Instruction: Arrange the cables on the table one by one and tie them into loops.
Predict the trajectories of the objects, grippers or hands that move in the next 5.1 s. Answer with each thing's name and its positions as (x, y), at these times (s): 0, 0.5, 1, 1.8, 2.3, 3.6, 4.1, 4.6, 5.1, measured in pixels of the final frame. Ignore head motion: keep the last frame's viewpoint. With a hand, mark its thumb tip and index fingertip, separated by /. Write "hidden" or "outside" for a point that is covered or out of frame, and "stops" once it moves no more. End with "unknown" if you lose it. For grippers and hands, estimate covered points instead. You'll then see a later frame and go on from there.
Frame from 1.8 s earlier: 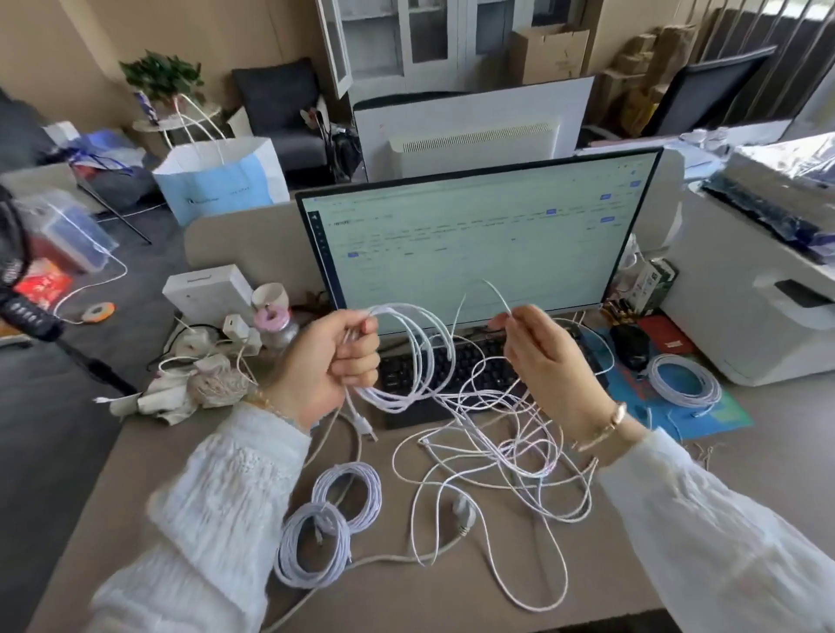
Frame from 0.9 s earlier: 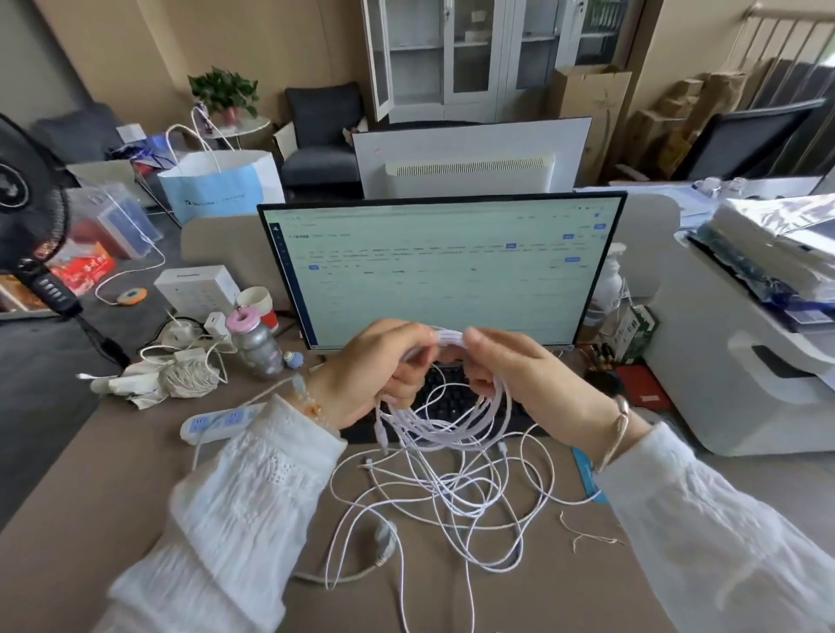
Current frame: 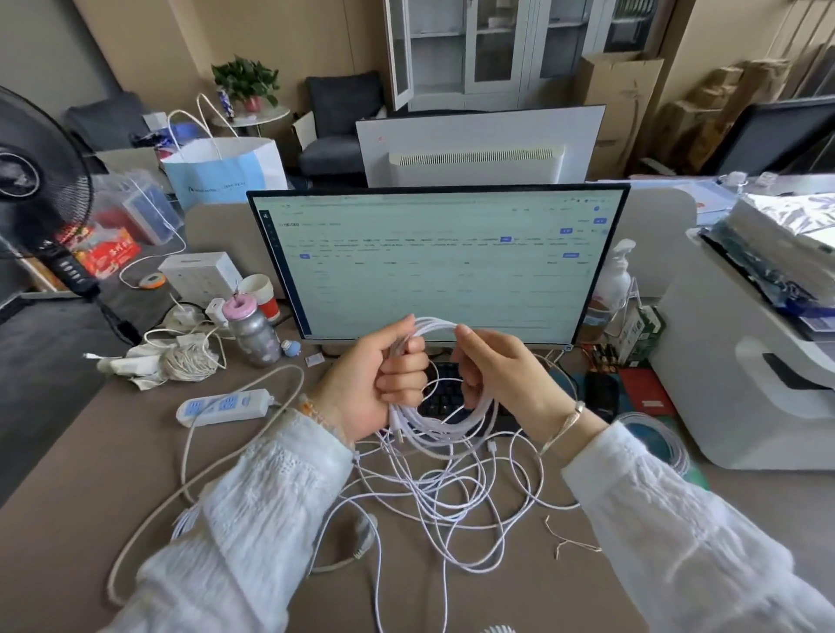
long white cable: (441, 405) (450, 422) (453, 421) (451, 431) (451, 412) (457, 437) (441, 426) (438, 429) (441, 441)
left hand: (417, 318)/(410, 348) (433, 346)/(413, 373) (437, 346)/(419, 374) (435, 351)/(418, 382) (418, 334)/(406, 367) (429, 365)/(417, 392) (408, 351)/(404, 380) (412, 364)/(421, 391) (423, 357)/(420, 386)
right hand: (455, 325)/(458, 364) (453, 330)/(452, 375) (468, 321)/(466, 350) (439, 343)/(443, 371) (446, 323)/(427, 364) (445, 348)/(441, 370) (426, 376)/(426, 380) (435, 345)/(431, 381) (421, 360)/(425, 387)

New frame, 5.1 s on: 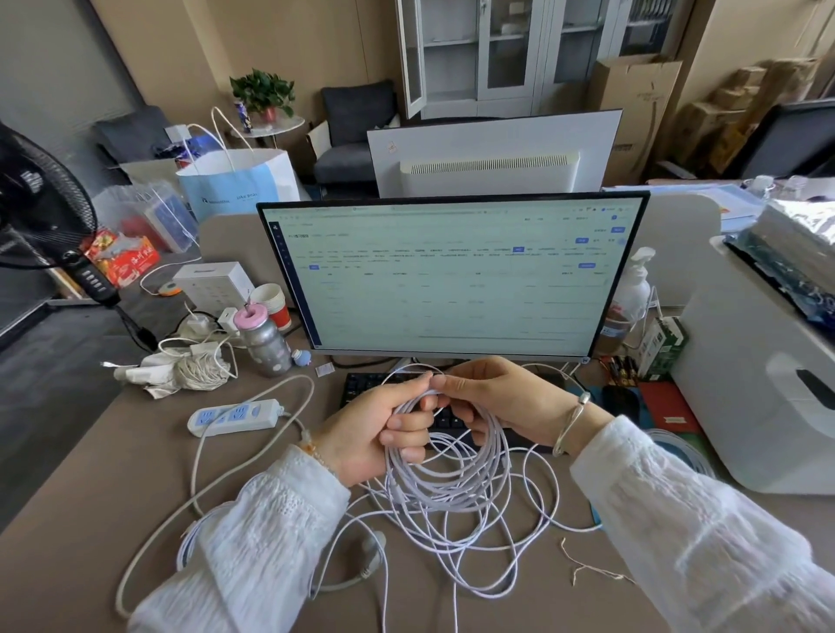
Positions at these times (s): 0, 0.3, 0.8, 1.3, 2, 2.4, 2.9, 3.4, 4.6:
long white cable: (450, 463) (447, 462) (430, 485) (410, 492) (420, 507) (410, 507) (388, 513) (403, 506) (424, 499)
left hand: (432, 374)/(428, 405) (431, 377)/(430, 413) (390, 417)/(409, 433) (321, 418)/(340, 426) (375, 507)/(387, 498) (364, 450)/(367, 470) (307, 345)/(324, 363) (319, 381)/(332, 387) (403, 393)/(392, 427)
right hand: (429, 378)/(434, 406) (436, 384)/(438, 408) (456, 398)/(445, 408) (469, 410)/(458, 423) (433, 381)/(421, 401) (465, 431)/(446, 406) (392, 474)/(388, 479) (423, 436)/(406, 443) (421, 419)/(420, 437)

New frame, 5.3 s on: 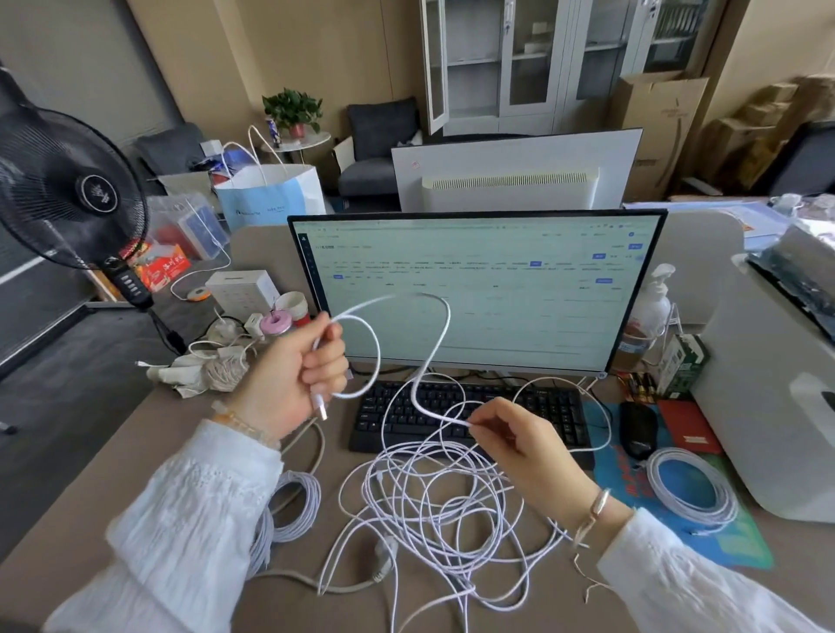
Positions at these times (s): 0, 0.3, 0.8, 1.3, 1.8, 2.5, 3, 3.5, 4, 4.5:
long white cable: (431, 470) (439, 481) (440, 469) (446, 468) (440, 462) (455, 472) (463, 492) (402, 436) (343, 416) (288, 423)
left hand: (331, 316)/(335, 336) (424, 381)/(424, 411) (421, 372)/(429, 397) (442, 379)/(438, 399) (430, 390)/(414, 412) (442, 381)/(430, 402) (466, 396)/(464, 434) (378, 312)/(360, 331) (296, 279)/(277, 300) (328, 350)/(305, 370)
right hand: (472, 431)/(470, 427) (451, 391)/(447, 393) (503, 345)/(467, 366) (466, 375)/(461, 406) (490, 363)/(487, 382) (474, 370)/(481, 407) (467, 399)/(488, 430) (442, 467)/(452, 485) (379, 483)/(377, 483) (274, 406)/(276, 414)

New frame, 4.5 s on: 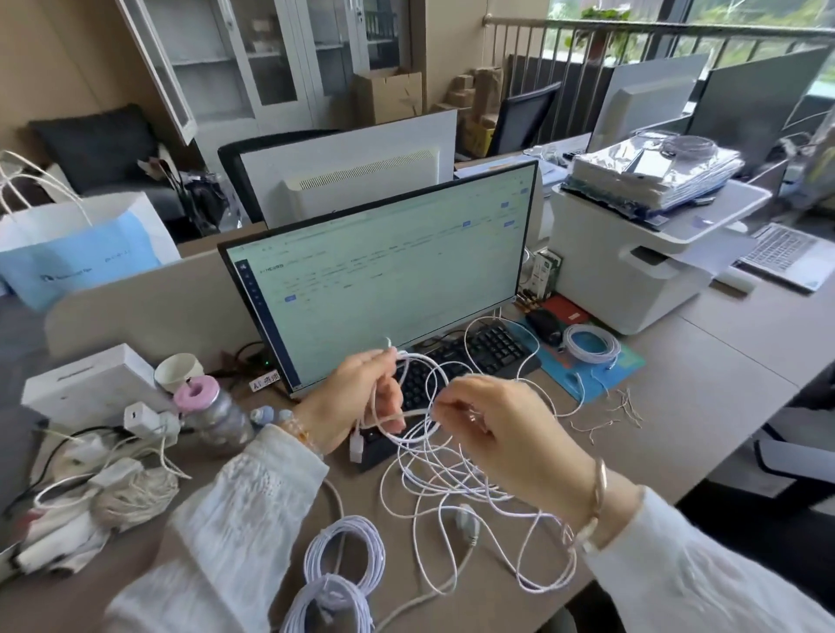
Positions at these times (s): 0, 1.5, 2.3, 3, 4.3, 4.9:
long white cable: (428, 424) (459, 423) (437, 405) (468, 440) (452, 426) (428, 381)
left hand: (396, 350)/(389, 378) (432, 340)/(426, 369) (413, 322)/(413, 348) (468, 358)/(446, 391) (452, 358)/(441, 393) (383, 318)/(379, 343)
right hand: (436, 404)/(434, 414) (477, 405)/(465, 419) (455, 398)/(451, 404) (467, 358)/(494, 410) (450, 374)/(460, 375) (506, 377)/(519, 410)

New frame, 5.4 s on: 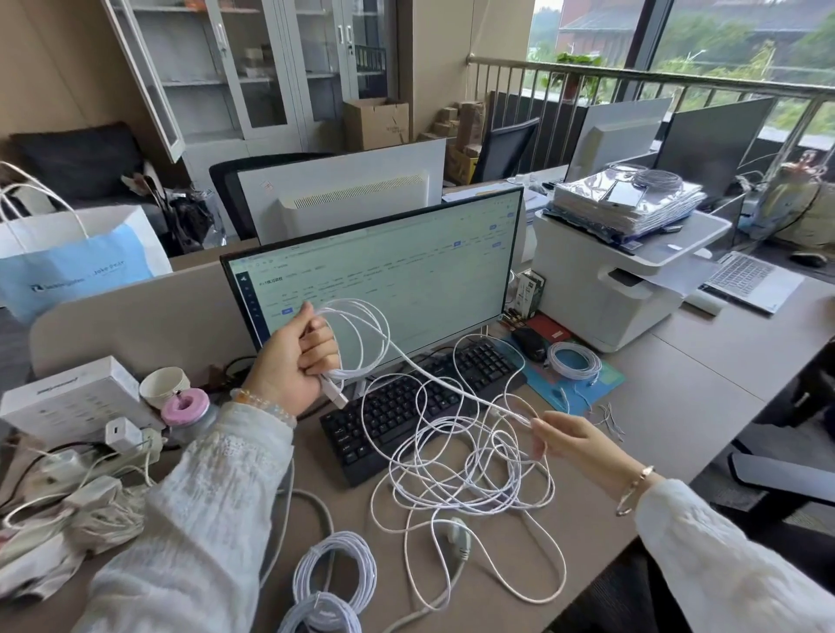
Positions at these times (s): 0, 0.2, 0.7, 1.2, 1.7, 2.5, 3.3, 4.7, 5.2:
long white cable: (378, 355) (387, 370) (454, 434) (394, 349) (355, 333) (423, 396) (432, 375) (442, 449) (453, 424)
left hand: (313, 302)/(314, 326) (340, 307)/(347, 339) (444, 354)/(439, 398) (344, 287)/(342, 314) (300, 269)/(310, 302) (404, 334)/(396, 371) (412, 321)/(417, 356) (444, 415)/(437, 421) (442, 387)/(426, 405)
right hand: (527, 422)/(534, 449) (485, 418)/(493, 432) (450, 362)/(472, 369) (488, 443)/(495, 445) (498, 449)/(496, 454) (456, 349)/(448, 355) (410, 440)/(414, 454) (440, 425)/(433, 413) (449, 385)/(453, 400)

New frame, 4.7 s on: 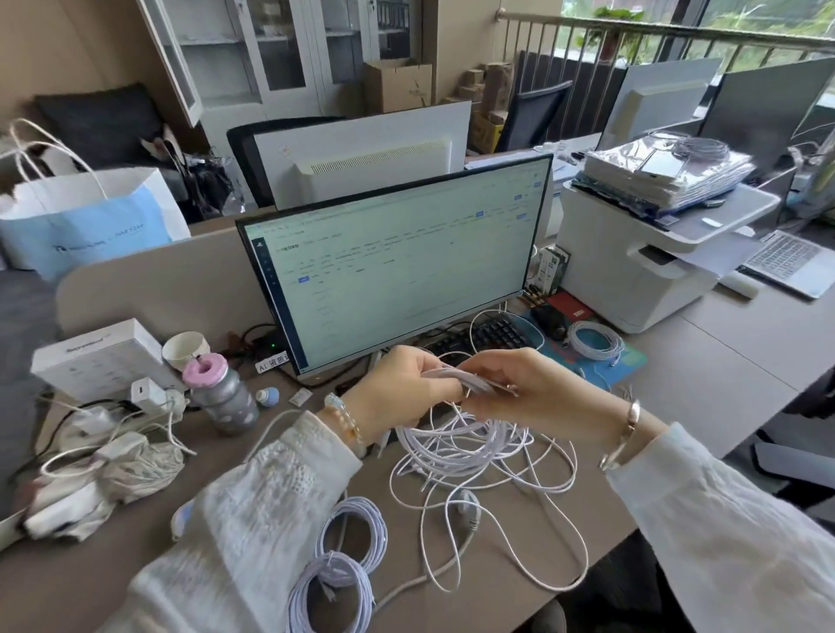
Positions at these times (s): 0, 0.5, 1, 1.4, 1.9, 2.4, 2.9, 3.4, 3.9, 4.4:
long white cable: (457, 424) (468, 400) (459, 376) (457, 383) (466, 376) (462, 376) (444, 382) (363, 322) (339, 316) (365, 355)
left hand: (459, 391)/(452, 396) (459, 362)/(441, 380) (445, 316)/(431, 351) (443, 323)/(433, 355) (449, 319)/(440, 349) (449, 326)/(466, 350) (436, 328)/(422, 351) (331, 269)/(327, 298) (313, 270)/(314, 302) (364, 317)/(359, 348)
right hand: (456, 400)/(449, 388) (466, 360)/(469, 376) (459, 342)/(461, 357) (448, 328)/(458, 344) (472, 303)/(479, 322) (473, 338)/(466, 350) (464, 354)/(446, 381) (473, 448)/(480, 460) (470, 360)/(471, 371) (412, 339)/(423, 350)

